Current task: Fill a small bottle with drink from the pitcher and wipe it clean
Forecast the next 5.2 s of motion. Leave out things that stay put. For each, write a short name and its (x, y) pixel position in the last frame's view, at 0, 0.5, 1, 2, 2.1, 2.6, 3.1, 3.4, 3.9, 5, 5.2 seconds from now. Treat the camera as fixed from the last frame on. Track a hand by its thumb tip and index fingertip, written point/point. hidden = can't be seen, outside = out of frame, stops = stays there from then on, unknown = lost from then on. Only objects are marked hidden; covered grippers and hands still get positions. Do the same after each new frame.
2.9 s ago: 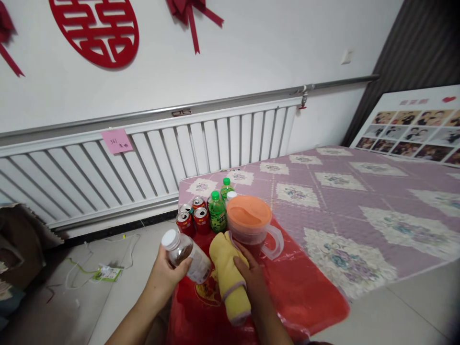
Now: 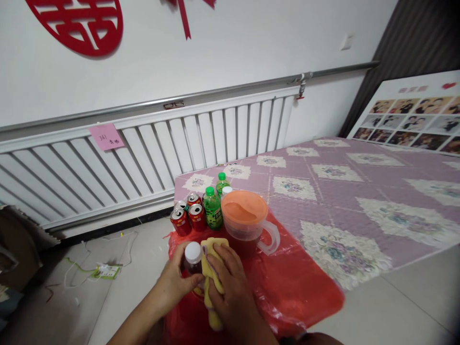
yellow cloth: (213, 278) (216, 278) (211, 274) (217, 280) (218, 279) (221, 277) (197, 247) (203, 247) (198, 242) (219, 271) (227, 284)
left hand: (201, 274)/(196, 245) (200, 278)/(200, 246) (200, 277)/(202, 248) (202, 274)/(195, 240) (201, 274)/(194, 241) (201, 273)/(202, 245) (201, 274)/(204, 253) (201, 274)/(205, 249) (201, 274)/(204, 254) (201, 276)/(200, 244) (197, 279)/(202, 247)
right hand: (216, 277)/(207, 253) (219, 275)/(210, 255) (211, 298)/(194, 286) (222, 270)/(214, 252) (221, 268)/(213, 247) (223, 266)/(216, 243) (202, 268)/(177, 251) (207, 249)/(184, 236) (197, 261)/(178, 249) (219, 259)/(204, 243) (220, 261)/(206, 246)

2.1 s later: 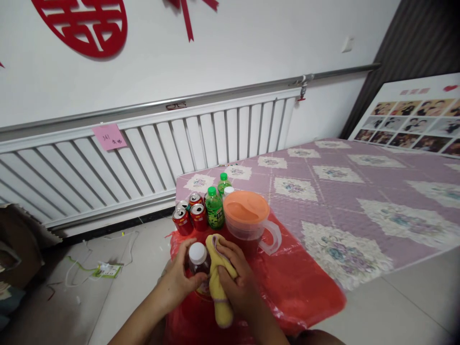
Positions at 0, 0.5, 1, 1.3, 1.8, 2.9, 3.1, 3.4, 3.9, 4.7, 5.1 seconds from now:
yellow cloth: (220, 278) (223, 276) (200, 246) (206, 246) (201, 241) (221, 269) (229, 283) (228, 282) (224, 276) (222, 273) (218, 268)
left hand: (203, 273)/(196, 240) (203, 272)/(204, 244) (204, 272)/(207, 252) (203, 273)/(207, 248) (204, 273)/(207, 253) (203, 275)/(203, 243) (200, 278)/(204, 246) (198, 275)/(200, 241) (203, 266)/(195, 243) (207, 268)/(204, 241) (203, 260)/(196, 239)
right hand: (223, 267)/(216, 247) (225, 265)/(218, 243) (205, 266)/(181, 249) (209, 247)/(188, 234) (200, 259)/(182, 247) (222, 258)/(207, 242) (222, 260)/(208, 245) (226, 263)/(214, 245) (227, 267)/(216, 246) (225, 262)/(214, 241) (217, 278)/(201, 263)

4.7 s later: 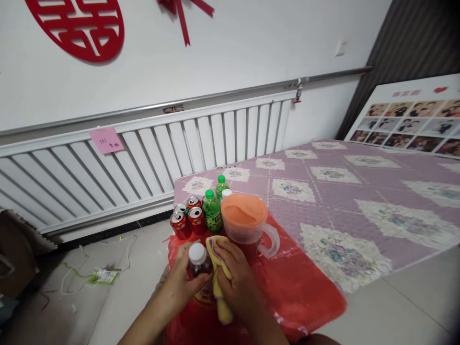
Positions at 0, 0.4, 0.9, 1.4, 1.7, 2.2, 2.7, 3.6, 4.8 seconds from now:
yellow cloth: (220, 278) (215, 273) (217, 280) (217, 279) (214, 279) (217, 280) (215, 288) (213, 292) (213, 282)
left hand: (204, 273)/(201, 245) (200, 265)/(193, 243) (195, 277)/(200, 247) unknown
right hand: (223, 266)/(212, 245) (215, 284)/(198, 269) (220, 273)/(207, 253) (221, 267)/(211, 247) (218, 276)/(205, 254) (220, 267)/(209, 247) (216, 269)/(208, 248) (214, 276)/(208, 250) (216, 269)/(211, 245)

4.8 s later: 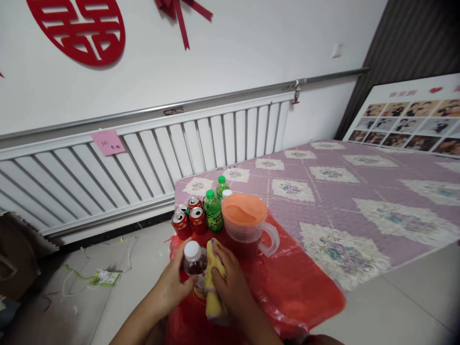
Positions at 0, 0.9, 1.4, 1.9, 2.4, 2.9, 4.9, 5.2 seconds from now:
left hand: (195, 274)/(191, 240) (193, 273)/(192, 244) (194, 276)/(195, 247) (194, 276)/(195, 246) (199, 274)/(199, 248) (199, 268)/(195, 244) unknown
right hand: (217, 268)/(212, 245) (217, 271)/(212, 246) (216, 271)/(213, 245) (214, 275)/(211, 248) (215, 271)/(213, 246) (209, 294)/(197, 270) (221, 268)/(212, 251) (220, 275)/(211, 254)

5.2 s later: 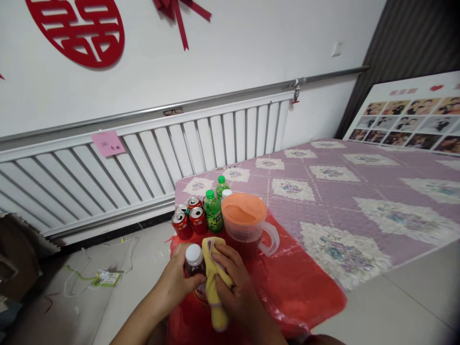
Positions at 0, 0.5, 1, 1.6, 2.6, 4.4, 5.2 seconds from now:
left hand: (198, 275)/(198, 249) (200, 275)/(197, 241) (192, 279)/(196, 241) (188, 282)/(202, 247) (192, 279)/(198, 242) (204, 283)/(198, 251) (190, 272)/(188, 242)
right hand: (219, 274)/(211, 254) (219, 271)/(210, 251) (219, 274)/(211, 251) (218, 276)/(210, 252) (219, 277)/(210, 255) (220, 277)/(211, 258) (220, 265)/(218, 241)

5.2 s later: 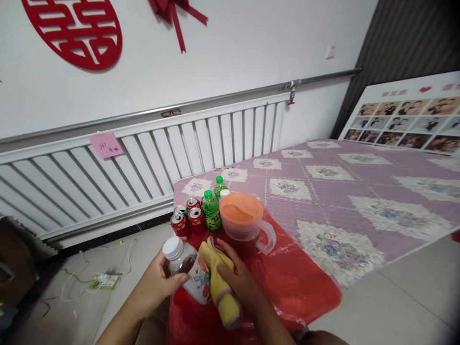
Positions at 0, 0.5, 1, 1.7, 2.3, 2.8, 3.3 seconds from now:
small clear bottle with white cap and printed label: (189, 270) (185, 258) (182, 256) (188, 263) (195, 265) (198, 268) (199, 266)
yellow cloth: (221, 283) (222, 289) (222, 295) (261, 311) (281, 283) (287, 274) (283, 266)
left hand: (189, 270)/(186, 241) (179, 258)/(172, 231) (183, 256)/(170, 228) (191, 261)/(180, 243) (200, 264)/(189, 242) (202, 269)/(194, 245) (205, 271)/(196, 247)

